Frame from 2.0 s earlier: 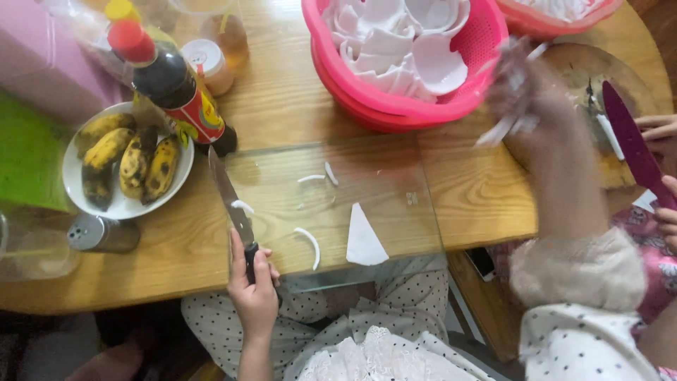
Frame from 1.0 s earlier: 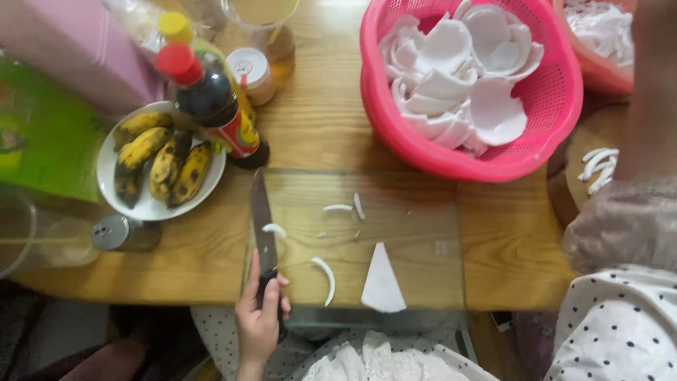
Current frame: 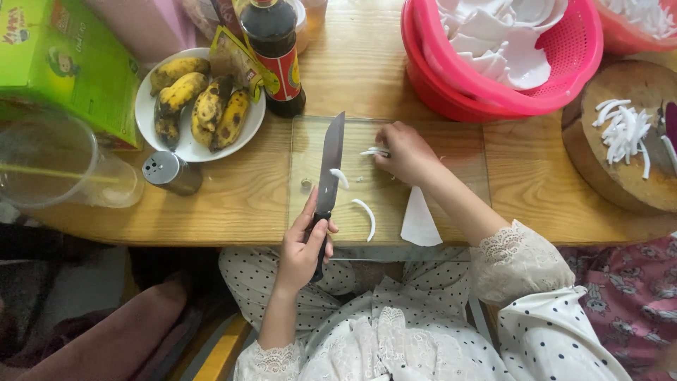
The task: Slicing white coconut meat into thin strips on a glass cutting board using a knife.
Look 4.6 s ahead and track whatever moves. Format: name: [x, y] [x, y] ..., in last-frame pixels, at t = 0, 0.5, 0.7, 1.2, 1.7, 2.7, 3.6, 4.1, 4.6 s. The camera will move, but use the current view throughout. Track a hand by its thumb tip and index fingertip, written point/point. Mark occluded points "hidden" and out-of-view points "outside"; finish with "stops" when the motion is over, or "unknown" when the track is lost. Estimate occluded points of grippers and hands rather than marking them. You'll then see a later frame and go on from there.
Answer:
black-handled kitchen knife: [327, 197] [338, 208] [316, 208] [314, 219] [317, 219] [312, 232] [343, 237] [338, 235] [325, 239]
short coconut strip: [378, 150] [371, 168] [368, 175] [368, 175] [361, 180] [353, 179] [355, 167] [386, 142] [374, 185]
short coconut strip: [371, 153] [365, 171] [362, 179] [362, 179] [359, 183] [352, 181] [353, 171] [385, 144] [374, 185]
short curved coconut strip: [340, 176] [347, 188] [358, 196] [362, 196] [359, 185] [350, 187] [349, 175] [383, 146] [374, 186]
long curved coconut strip: [370, 216] [370, 216] [370, 216] [370, 216] [370, 216] [368, 201] [361, 192] [372, 191] [366, 196]
left hand: [321, 223]/[315, 189] [331, 239]/[325, 206] [316, 243]/[305, 209] [313, 250]/[303, 218] [314, 249]/[304, 216] [308, 247]/[301, 218] [338, 254]/[332, 223] [332, 259]/[325, 225] [322, 261]/[312, 228]
right hand: [376, 160]/[381, 143] [351, 200]/[348, 186] [367, 203]/[361, 190] [373, 204]/[377, 195] [373, 190]/[379, 180] [377, 200]/[379, 186] [359, 184]/[365, 159] [377, 154]/[374, 145] [380, 196]/[374, 185]

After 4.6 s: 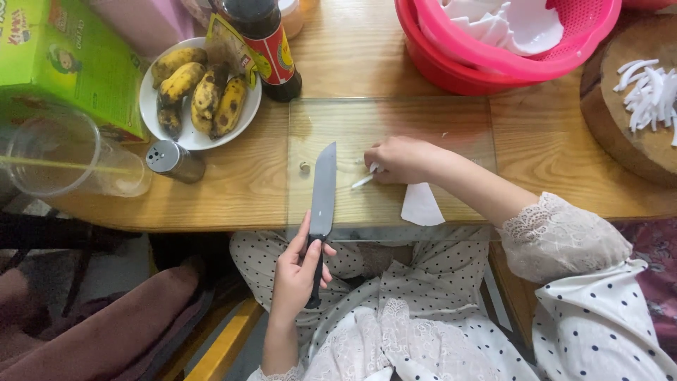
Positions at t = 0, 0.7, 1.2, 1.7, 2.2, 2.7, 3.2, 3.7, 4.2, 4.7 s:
black-handled kitchen knife: [320, 222] [327, 205] [330, 181] [330, 169] [368, 206] [386, 219] [386, 220] [391, 204] stops
triangular piece of coconut meat: [421, 204] [421, 204] [421, 204] [421, 204] [408, 198] [407, 197] [408, 193] [410, 186] [412, 189] [408, 203]
short coconut strip: [373, 167] [504, 42] hidden hidden hidden hidden hidden hidden hidden hidden
short coconut strip: [373, 167] [501, 44] hidden hidden hidden hidden hidden hidden hidden hidden
short curved coconut strip: [373, 168] [498, 47] hidden hidden hidden hidden hidden hidden hidden hidden
long curved coconut strip: [365, 179] [473, 59] hidden hidden hidden hidden hidden hidden hidden hidden
left hand: [317, 244]/[308, 213] [323, 228]/[311, 195] [330, 205]/[312, 179] [337, 191]/[339, 179] [364, 238]/[363, 212] [360, 267]/[386, 226] [356, 272]/[388, 229] [373, 250]/[395, 210] [380, 243]/[392, 203] [382, 238]/[395, 205]
right hand: [379, 178]/[374, 168] [506, 60]/[497, 58] outside unknown

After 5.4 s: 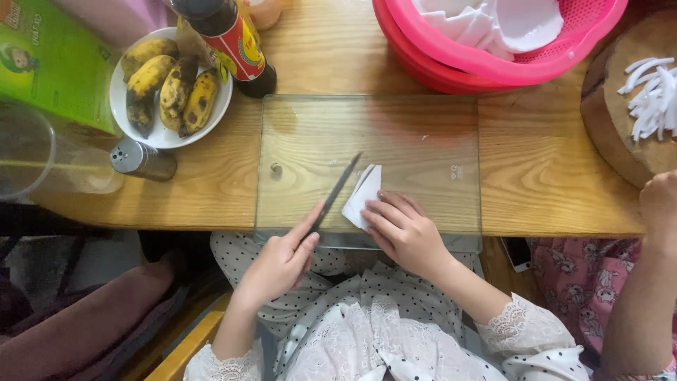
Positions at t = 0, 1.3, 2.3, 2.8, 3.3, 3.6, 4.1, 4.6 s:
black-handled kitchen knife: [325, 210] [326, 229] [327, 234] [339, 224] [292, 234] [329, 225] [343, 231] [347, 220]
left hand: [313, 238]/[324, 207] [310, 267]/[322, 231] [310, 278]/[319, 241] [327, 270]/[333, 231] [284, 242]/[286, 206] [324, 262]/[323, 223] [333, 272]/[344, 235] [335, 263]/[349, 225]
right hand: [368, 226]/[363, 213] [354, 232]/[350, 213] [355, 230]/[351, 214] [355, 229]/[354, 215] [358, 234]/[352, 216] [365, 221]/[363, 204] [361, 214]/[362, 207] [361, 212]/[363, 207]

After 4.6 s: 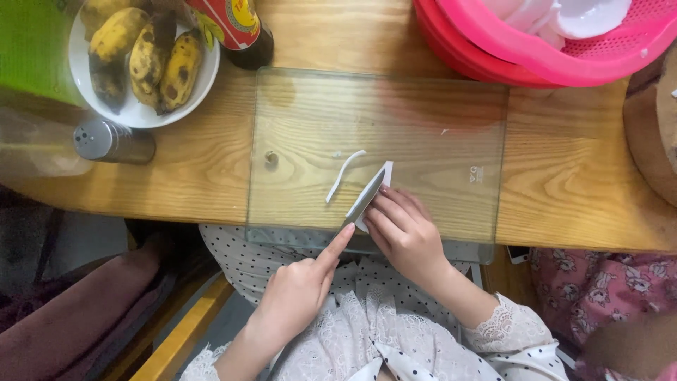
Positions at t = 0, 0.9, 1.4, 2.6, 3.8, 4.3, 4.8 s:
black-handled kitchen knife: [348, 221] [344, 212] [331, 234] [349, 224] [362, 203] [341, 214] [356, 219]
left hand: [333, 268]/[350, 228] [343, 249]/[354, 218] [334, 263]/[347, 232] [335, 274]/[351, 231] [353, 243]/[366, 203] [321, 249]/[335, 210] [341, 254]/[357, 215]
right hand: [366, 217]/[368, 212] [374, 222]/[373, 212] [351, 224]/[345, 197] [373, 218]/[372, 210] [372, 225]/[369, 206] stops

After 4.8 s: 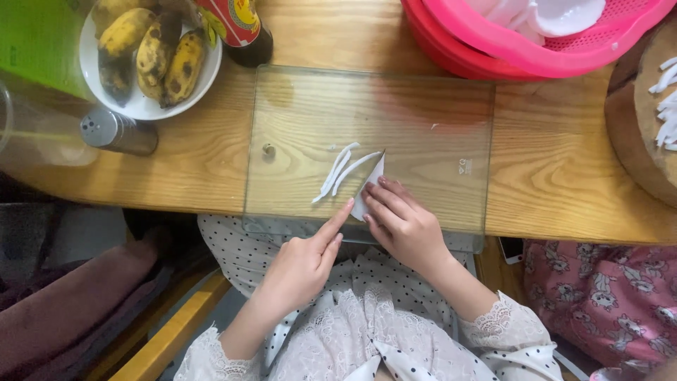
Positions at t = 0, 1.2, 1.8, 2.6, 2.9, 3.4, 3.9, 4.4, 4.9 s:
black-handled kitchen knife: [350, 206] [347, 227] [363, 192] [341, 205] [337, 207] [335, 220] [328, 223] [339, 224] [349, 229]
triangular piece of coconut meat: [369, 188] [369, 186] [374, 183] [372, 190] [370, 191] [372, 202] [370, 198] [368, 195] [370, 188]
left hand: [335, 239]/[352, 203] [333, 278]/[344, 238] [352, 231]/[362, 194] [335, 241]/[341, 201] [323, 243]/[331, 205] [325, 262]/[328, 226] [320, 260]/[326, 228] [329, 271]/[334, 228] [336, 283]/[350, 239]
right hand: [364, 213]/[364, 197] [368, 212]/[368, 203] [372, 210]/[367, 198] [371, 212]/[366, 197] [372, 211]/[369, 195] [389, 193]/[379, 186] [340, 224]/[332, 191] [370, 223]/[368, 205] [370, 217]/[372, 207]

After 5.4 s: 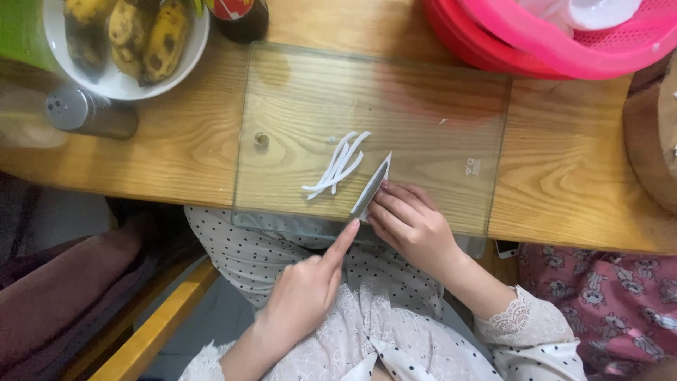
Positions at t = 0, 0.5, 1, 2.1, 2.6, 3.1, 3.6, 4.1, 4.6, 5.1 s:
black-handled kitchen knife: [354, 217] [364, 199] [333, 204] [300, 213] [329, 199] [313, 189] [340, 228] [352, 235] [362, 218] [365, 205]
triangular piece of coconut meat: [374, 189] [380, 187] [380, 205] [366, 226] [366, 226] [366, 226] [370, 212] [373, 201] [381, 195] [388, 195]
left hand: [338, 268]/[355, 223] [351, 248]/[366, 202] [323, 240]/[331, 196] [301, 256]/[294, 211] [325, 241]/[329, 196] [309, 238]/[308, 192] [334, 274]/[339, 231] [341, 289]/[355, 245] [347, 272]/[362, 226] [354, 250]/[370, 206]
right hand: [369, 217]/[371, 206] [370, 214]/[372, 203] [377, 212]/[373, 203] [343, 166]/[350, 159] [348, 162]/[355, 163] [382, 141]/[372, 129] [380, 227]/[377, 210] [376, 219]/[377, 210] [377, 218]/[380, 209] [377, 212]/[375, 205]

